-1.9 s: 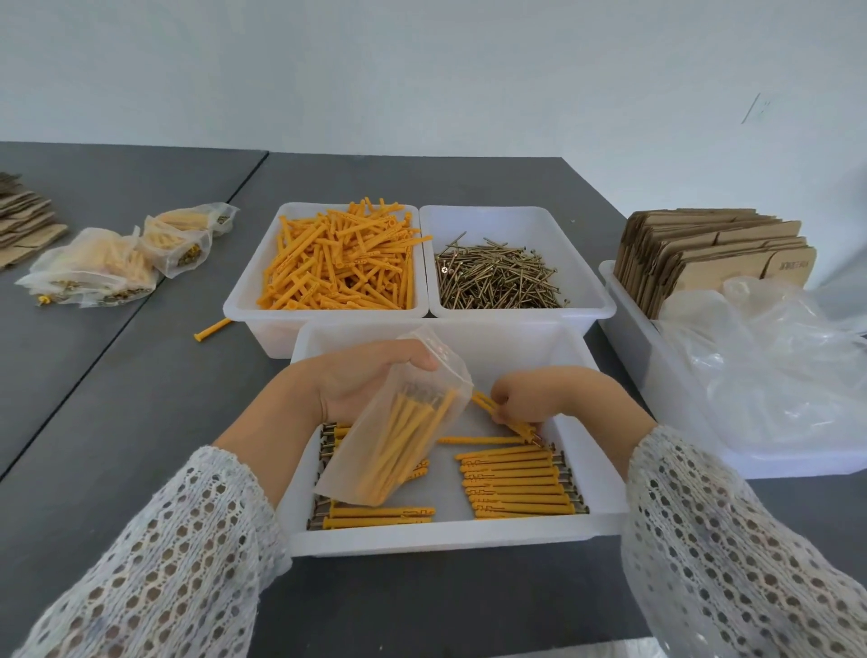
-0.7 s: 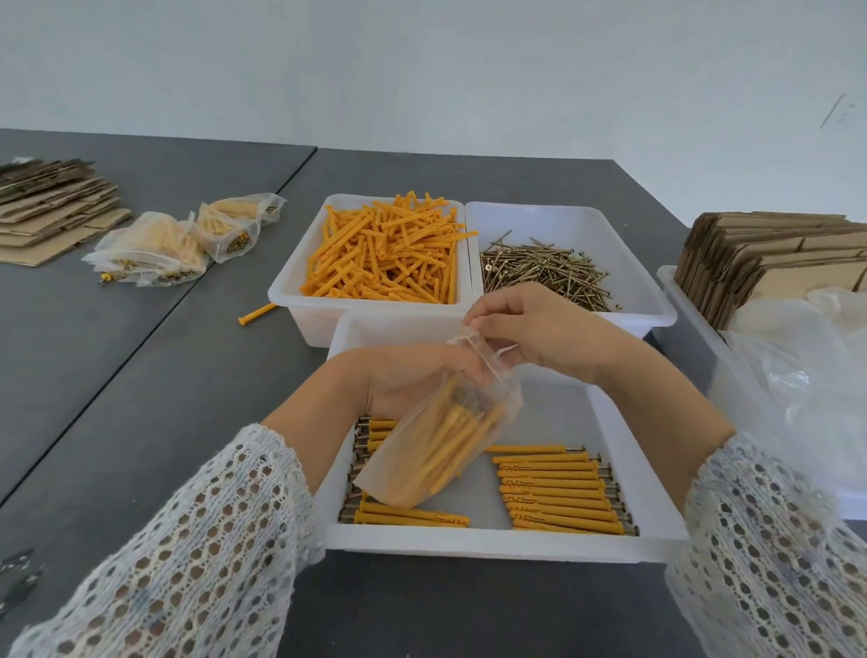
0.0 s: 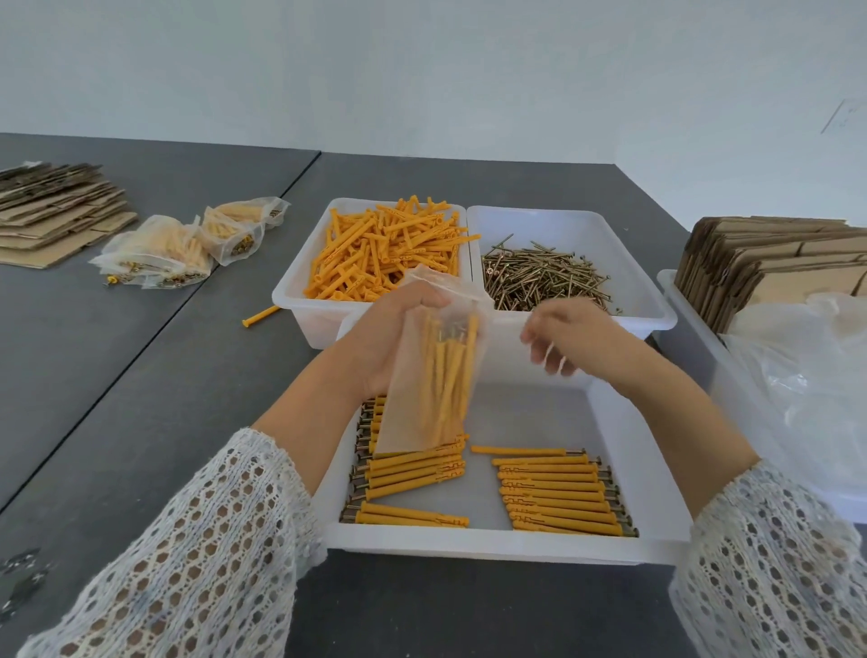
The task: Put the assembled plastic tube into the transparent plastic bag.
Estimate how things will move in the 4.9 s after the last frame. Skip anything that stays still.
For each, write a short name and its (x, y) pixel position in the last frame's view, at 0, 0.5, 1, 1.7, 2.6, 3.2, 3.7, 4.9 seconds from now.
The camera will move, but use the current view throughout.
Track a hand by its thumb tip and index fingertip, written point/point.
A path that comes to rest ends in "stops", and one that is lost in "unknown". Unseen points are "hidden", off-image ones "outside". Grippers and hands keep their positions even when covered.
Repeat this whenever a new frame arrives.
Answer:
clear zip plastic bag: (433, 364) (429, 355) (425, 356) (435, 387) (448, 413) stops
bunch of yellow tubes with screws: (535, 456) (529, 449) (538, 445) (524, 397) (493, 325) hidden hidden hidden
bunch of yellow tubes with screws: (550, 479) (550, 479) (550, 479) (550, 479) (550, 479) (550, 479) (546, 474) (502, 325)
left hand: (455, 308)/(479, 313) (447, 297)/(467, 302) (442, 293)/(467, 307) (469, 328)/(481, 339) (487, 358)/(515, 350) (484, 352)/(514, 338) (485, 355)/(510, 344) (485, 356)/(516, 345)
right hand: (535, 324)/(522, 343) (561, 448)/(544, 434) (535, 467)/(549, 447) (554, 402)/(545, 421) (496, 321)/(484, 342) (519, 297)/(491, 307) (557, 477)/(566, 465) (521, 305)/(511, 331)

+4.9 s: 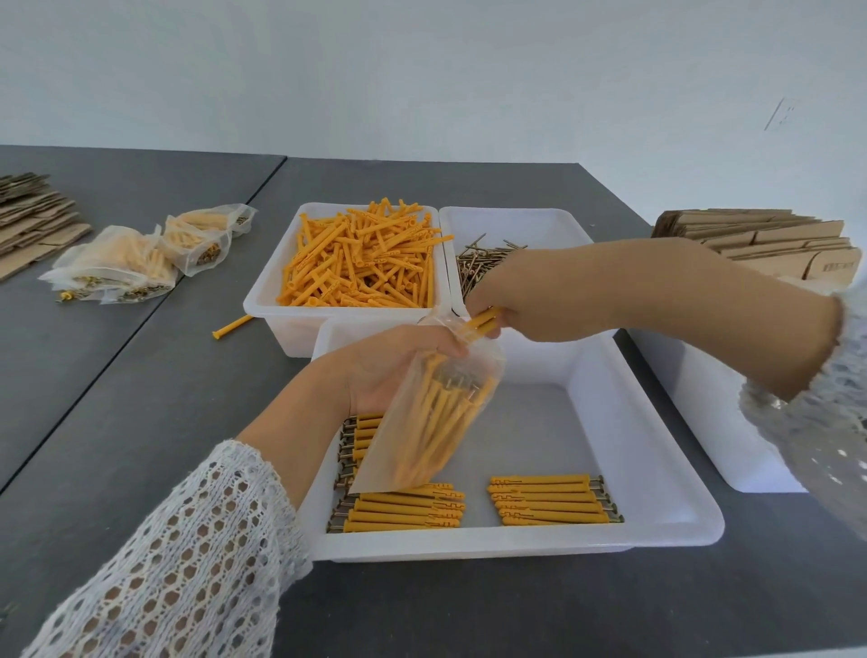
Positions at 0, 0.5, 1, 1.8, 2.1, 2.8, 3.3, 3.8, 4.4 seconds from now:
clear zip plastic bag: (431, 410) (425, 408) (432, 406) (485, 360) (514, 374) (521, 378) (516, 381) (511, 380) (503, 355)
left hand: (466, 355)/(496, 343) (461, 360)/(483, 353) (465, 348)/(504, 341) (502, 371)/(499, 335) (498, 340)/(505, 342) (471, 311)/(477, 315) (481, 316)/(482, 321) (474, 307)/(480, 315) (476, 282)/(481, 290)
right hand: (499, 303)/(490, 329) (480, 326)/(443, 327) (484, 355)/(501, 354) (525, 310)/(548, 315) (559, 338)/(577, 334) (589, 329)/(590, 342) (551, 326)/(554, 295) (485, 304)/(494, 316) (516, 295)/(525, 306)

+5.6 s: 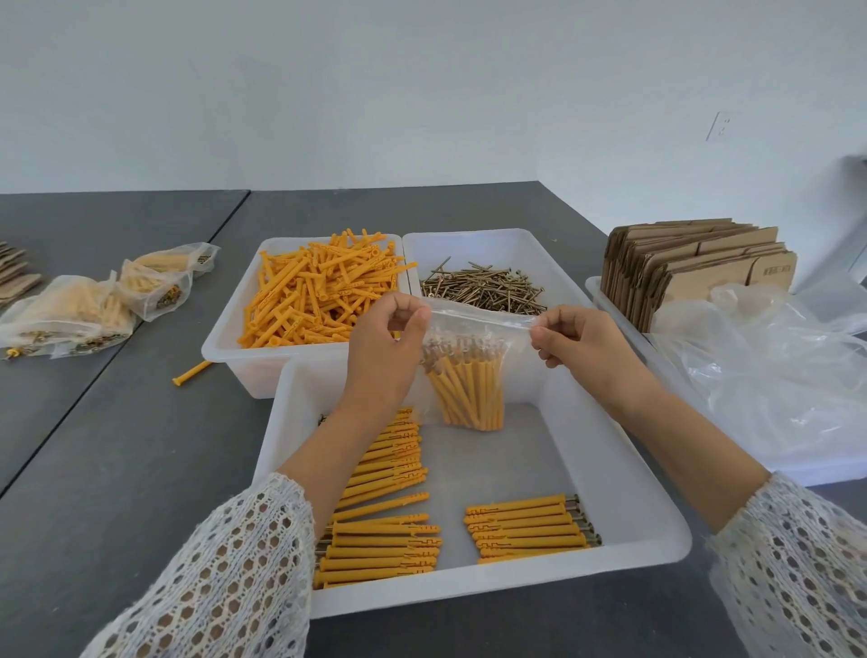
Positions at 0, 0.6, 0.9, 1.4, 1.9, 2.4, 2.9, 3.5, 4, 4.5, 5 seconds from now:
left hand: (422, 306)/(431, 310) (419, 310)/(427, 314) (421, 312)/(428, 315) (431, 310)/(436, 312) (431, 310)/(435, 312) (413, 307)/(434, 309) (417, 311)/(421, 325) (411, 310)/(417, 321) (414, 311)/(419, 323) (412, 309)/(417, 321) (420, 308)/(425, 321)
right hand: (532, 329)/(529, 338) (517, 323)/(516, 319) (455, 317)/(454, 303) (455, 307)/(453, 311) (447, 303)/(445, 308) (449, 305)/(446, 310) (438, 307)/(441, 314) (502, 309)/(504, 316) (518, 310)/(523, 318) (518, 316)/(526, 324) (523, 321)/(521, 329)

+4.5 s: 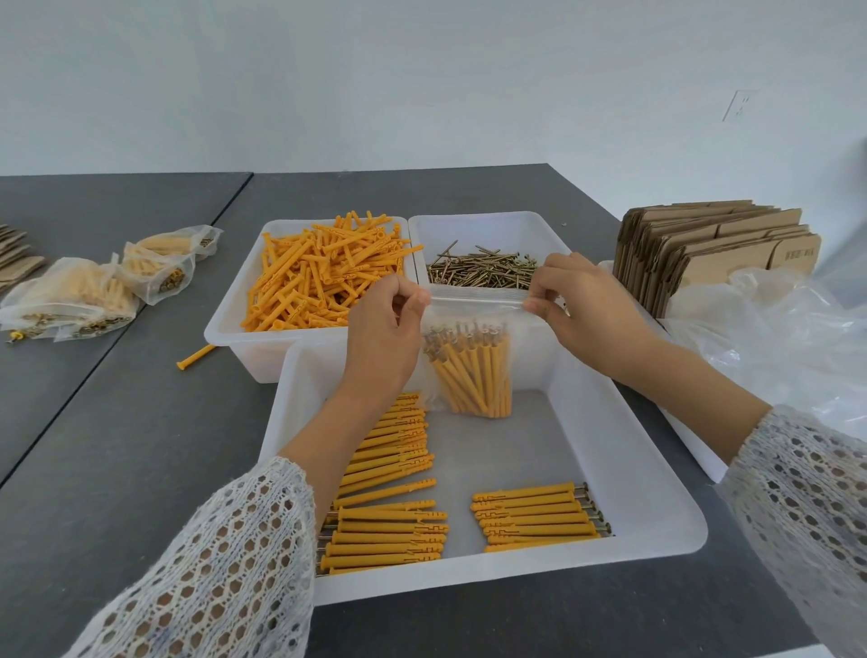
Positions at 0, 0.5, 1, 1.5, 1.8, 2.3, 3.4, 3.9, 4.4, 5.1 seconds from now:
clear zip plastic bag: (470, 353) (472, 352) (471, 351) (542, 313) (507, 295) (285, 329) (485, 254) (496, 271) (461, 275) (461, 275)
clear zip plastic bag: hidden hidden hidden hidden hidden hidden hidden hidden (761, 312) (515, 314)
left hand: (419, 292)/(424, 305) (427, 291)/(432, 305) (426, 288)/(437, 300) (503, 295)/(494, 287) (501, 313)/(510, 296) (319, 323)/(333, 317) (471, 262)/(449, 265) (455, 279)/(462, 265) (395, 312)/(418, 308) (394, 286)/(441, 325)
right hand: (529, 300)/(536, 308) (534, 305)/(531, 313) (505, 305)/(510, 314) (543, 220)/(544, 245) (540, 201)/(526, 207) (544, 370)/(526, 382) (506, 432)/(505, 448) (525, 404)/(515, 411) (764, 320)/(752, 329) (568, 283)/(565, 286)

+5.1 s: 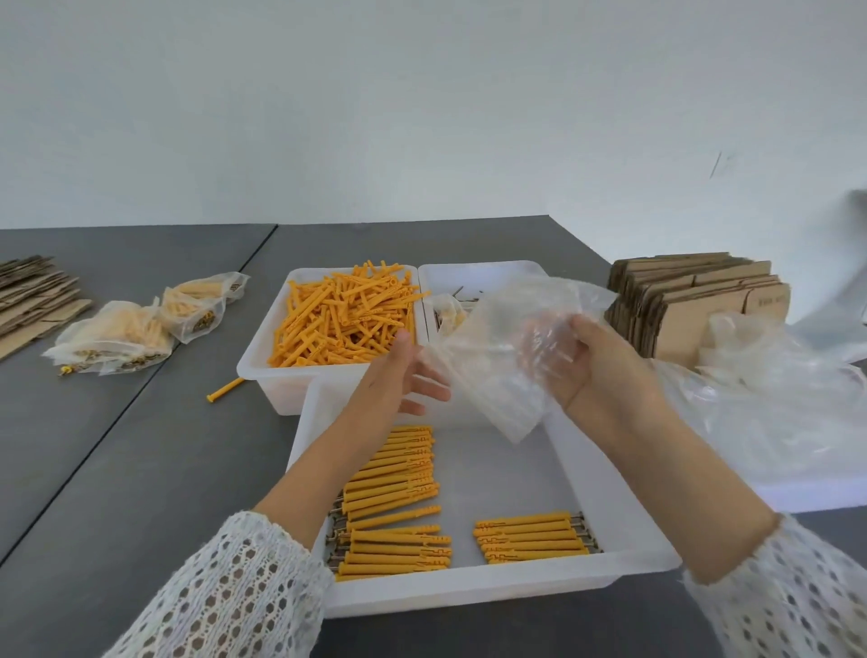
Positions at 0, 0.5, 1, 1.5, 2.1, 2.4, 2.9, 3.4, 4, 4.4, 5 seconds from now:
clear zip plastic bag: (508, 353) (478, 384) (474, 388) (479, 395) (477, 406) (474, 398) (443, 422) (447, 437) (451, 396) (457, 406) (481, 482)
left hand: (405, 328)/(445, 362) (437, 370)/(436, 374) (440, 382)/(437, 375) (431, 375)/(432, 378) (414, 361)/(423, 381) (409, 358)/(420, 375) (423, 360)/(419, 389) (446, 370)/(431, 398) (432, 376)/(440, 399) (438, 371)/(442, 398) (450, 389)/(434, 423)
right hand: (554, 326)/(549, 329) (531, 321)/(475, 334) (524, 327)/(497, 348) (528, 341)/(511, 349) (539, 329)/(538, 368) (542, 327)/(545, 365) (430, 380)/(448, 406) (419, 392)/(423, 403) (435, 386)/(449, 410) (448, 376)/(461, 404) (441, 414)/(435, 427)

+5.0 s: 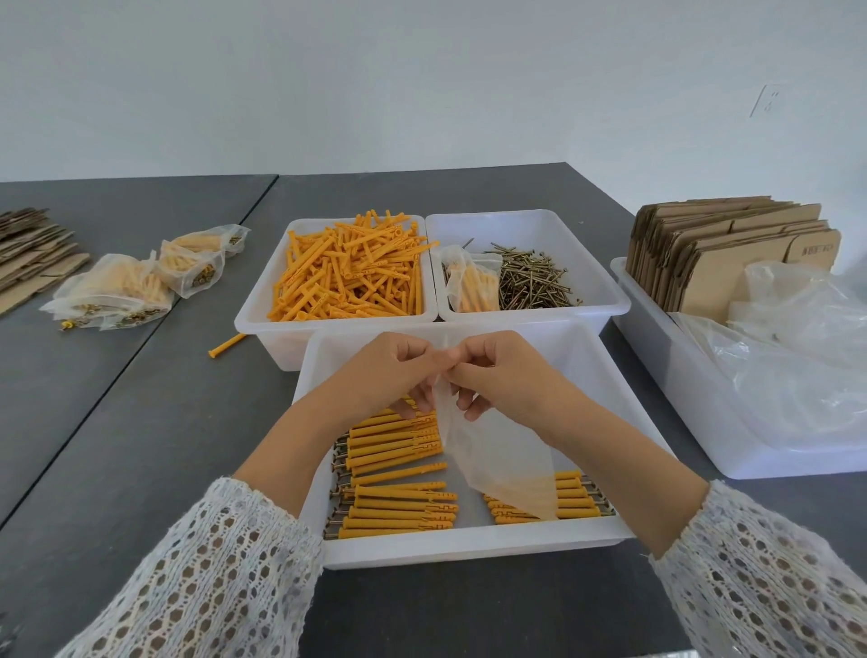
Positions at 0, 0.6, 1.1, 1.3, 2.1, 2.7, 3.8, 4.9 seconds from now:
clear zip plastic bag: (490, 441) (488, 421) (465, 399) (455, 386) (494, 394) (480, 433) (454, 421) (415, 426)
bunch of yellow tubes with screws: (542, 480) (542, 480) (542, 480) (542, 480) (542, 480) (530, 484) (514, 338) (433, 430)
left hand: (459, 345)/(441, 381) (444, 352)/(448, 384) (438, 337)/(407, 378) (431, 325)/(401, 361) (534, 452)/(532, 305) (486, 469)/(489, 367) (509, 395)/(517, 346) (462, 344)/(483, 375)
right hand: (449, 370)/(443, 384) (455, 363)/(455, 375) (458, 335)/(470, 338) (453, 356)/(456, 349) (487, 398)/(448, 396) (547, 473)/(545, 465) (535, 311)/(538, 330) (556, 514)/(543, 486)

